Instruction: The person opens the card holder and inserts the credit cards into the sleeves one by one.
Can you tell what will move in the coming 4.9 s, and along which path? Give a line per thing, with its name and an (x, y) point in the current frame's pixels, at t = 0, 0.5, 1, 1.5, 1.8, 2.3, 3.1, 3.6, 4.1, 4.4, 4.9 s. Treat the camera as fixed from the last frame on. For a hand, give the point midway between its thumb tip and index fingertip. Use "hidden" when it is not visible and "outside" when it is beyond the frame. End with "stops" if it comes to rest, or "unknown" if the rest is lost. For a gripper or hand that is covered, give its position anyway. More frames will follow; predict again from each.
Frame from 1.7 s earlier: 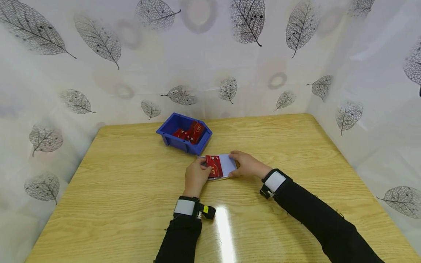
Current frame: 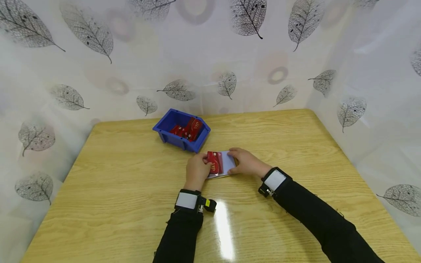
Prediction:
yellow card holder with clear sleeves: (219, 165) (217, 164) (215, 165) (214, 166) (212, 166) (209, 166) (211, 167) (211, 167) (208, 167) (209, 166) (213, 165)
red VIP card: (215, 163) (222, 163) (224, 163) (223, 164) (220, 162) (204, 163) hidden hidden hidden hidden hidden
red VIP card: (193, 129) (193, 129) (193, 129) (193, 129) (193, 129) (193, 129) hidden hidden hidden hidden (199, 120)
left hand: (209, 159) (218, 161) (215, 160) (202, 164) (202, 167) (199, 164) stops
right hand: (227, 163) (227, 163) (227, 161) (224, 163) (220, 160) (200, 161) (199, 161) (185, 137) (184, 133) (184, 132) (204, 123)

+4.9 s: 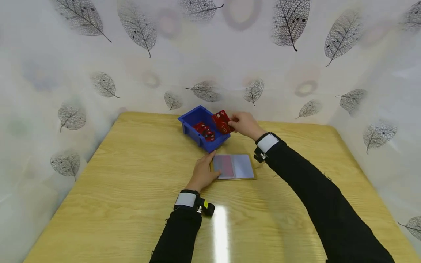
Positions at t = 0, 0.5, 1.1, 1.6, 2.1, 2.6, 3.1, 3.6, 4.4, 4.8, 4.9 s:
red VIP card: (223, 122) (243, 158) (241, 166) (241, 166) (240, 166) (239, 164) (231, 166) (225, 165) (220, 164) (227, 171) (227, 171)
right hand: (229, 125) (248, 160) (246, 168) (245, 168) (245, 168) (243, 166) (236, 168) (231, 168) (227, 171) (223, 144) (216, 134)

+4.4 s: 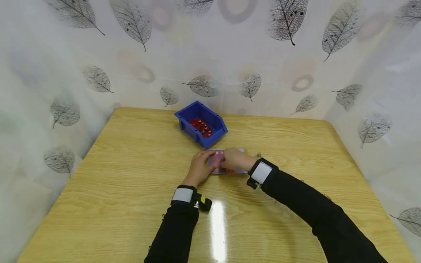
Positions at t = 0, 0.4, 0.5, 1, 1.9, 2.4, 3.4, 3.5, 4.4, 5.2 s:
yellow card holder with clear sleeves: (227, 161) (227, 164) (227, 164) (226, 165) (226, 165) (229, 167) (231, 173) stops
red VIP card: (218, 161) (226, 166) stops
red card with black stripe: hidden hidden hidden hidden (209, 130) (215, 132) (223, 159) (224, 166) (228, 169) (227, 167)
blue plastic bin: (201, 125) (201, 125) (201, 125) (200, 125) (212, 128) (219, 129) stops
left hand: (216, 158) (216, 160) (216, 161) (216, 161) (217, 161) (219, 162) (217, 158) (218, 162) stops
right hand: (224, 167) (220, 140) (213, 130) (195, 129) (213, 133) (221, 135) (237, 160) (242, 165) (243, 172) (243, 172)

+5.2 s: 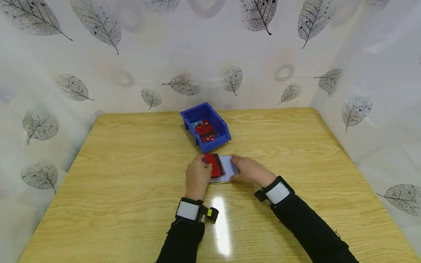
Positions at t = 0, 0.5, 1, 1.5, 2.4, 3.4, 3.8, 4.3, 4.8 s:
red card with black stripe: (214, 165) (218, 168) (226, 167) (228, 166) (225, 166) (208, 164) hidden hidden hidden
left hand: (207, 161) (211, 164) (221, 164) (224, 162) (203, 166) (199, 162) (196, 164) (195, 167) (199, 166)
right hand: (231, 169) (231, 170) (231, 169) (229, 167) (223, 163) (205, 162) (201, 170) (200, 175) (207, 144)

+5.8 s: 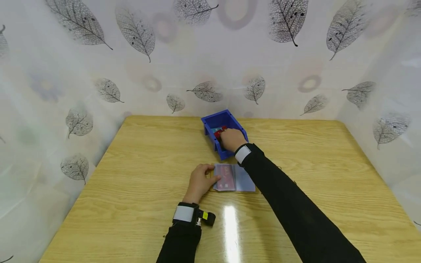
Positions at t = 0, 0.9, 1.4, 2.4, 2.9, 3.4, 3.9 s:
red VIP card: (220, 134) (241, 163) (242, 177) (243, 187) (241, 191) (237, 177) (233, 176)
right hand: (223, 141) (245, 162) (246, 177) (247, 187) (246, 190) (242, 175) (237, 174)

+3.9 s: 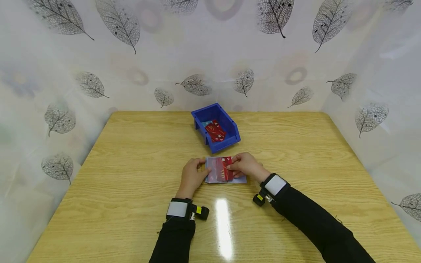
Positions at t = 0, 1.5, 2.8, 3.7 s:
yellow card holder with clear sleeves: (225, 170) (226, 172) (238, 170) (239, 171)
left hand: (208, 165) (208, 164) (233, 164) (238, 170)
right hand: (229, 167) (239, 163) (257, 170) (241, 166)

